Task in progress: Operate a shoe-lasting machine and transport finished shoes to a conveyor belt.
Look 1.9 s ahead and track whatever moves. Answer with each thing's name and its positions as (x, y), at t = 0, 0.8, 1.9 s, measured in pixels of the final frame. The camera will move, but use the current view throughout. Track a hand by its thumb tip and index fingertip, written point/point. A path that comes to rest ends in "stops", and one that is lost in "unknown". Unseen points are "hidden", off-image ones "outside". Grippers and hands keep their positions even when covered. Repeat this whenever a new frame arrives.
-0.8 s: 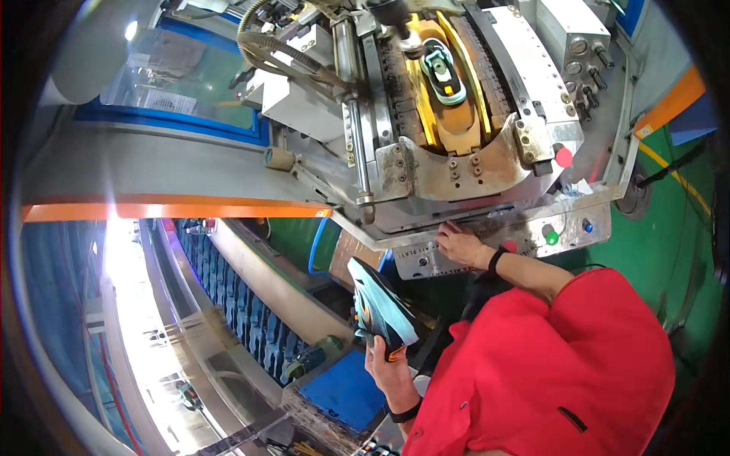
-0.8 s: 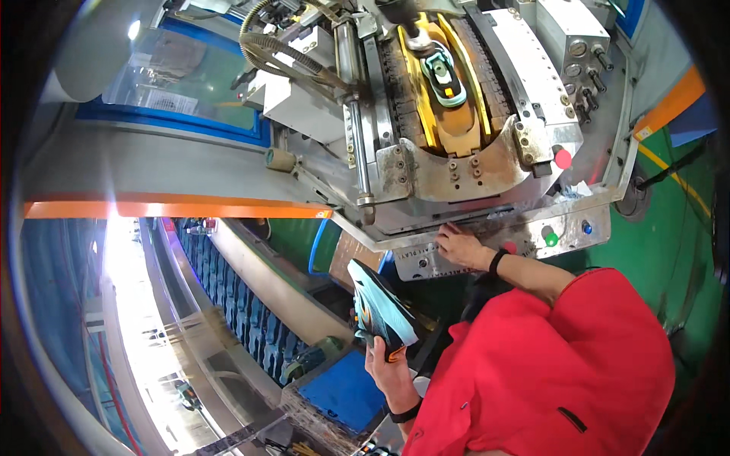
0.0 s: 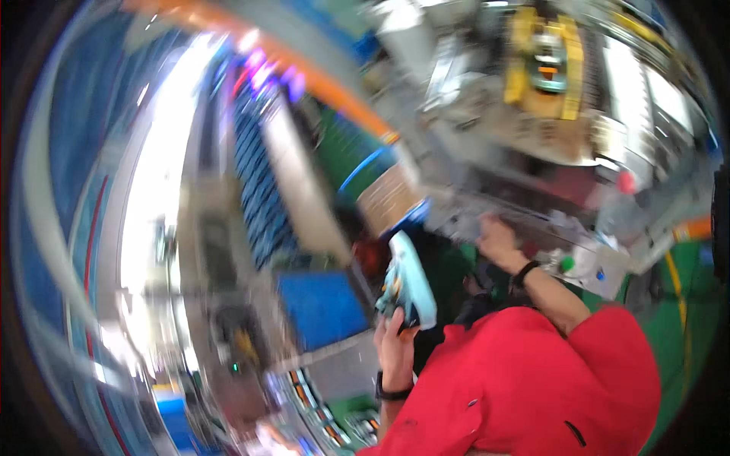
black and mint sneaker with orange heel: (406, 283) (349, 402) (300, 415)
black and mint sneaker: hidden (156, 357) (185, 367)
left hand: (397, 313)/(396, 303) (351, 408)/(355, 406) (324, 398)/(321, 405)
right hand: (482, 239)/(484, 219) (172, 342)/(163, 350) (180, 361)/(172, 359)

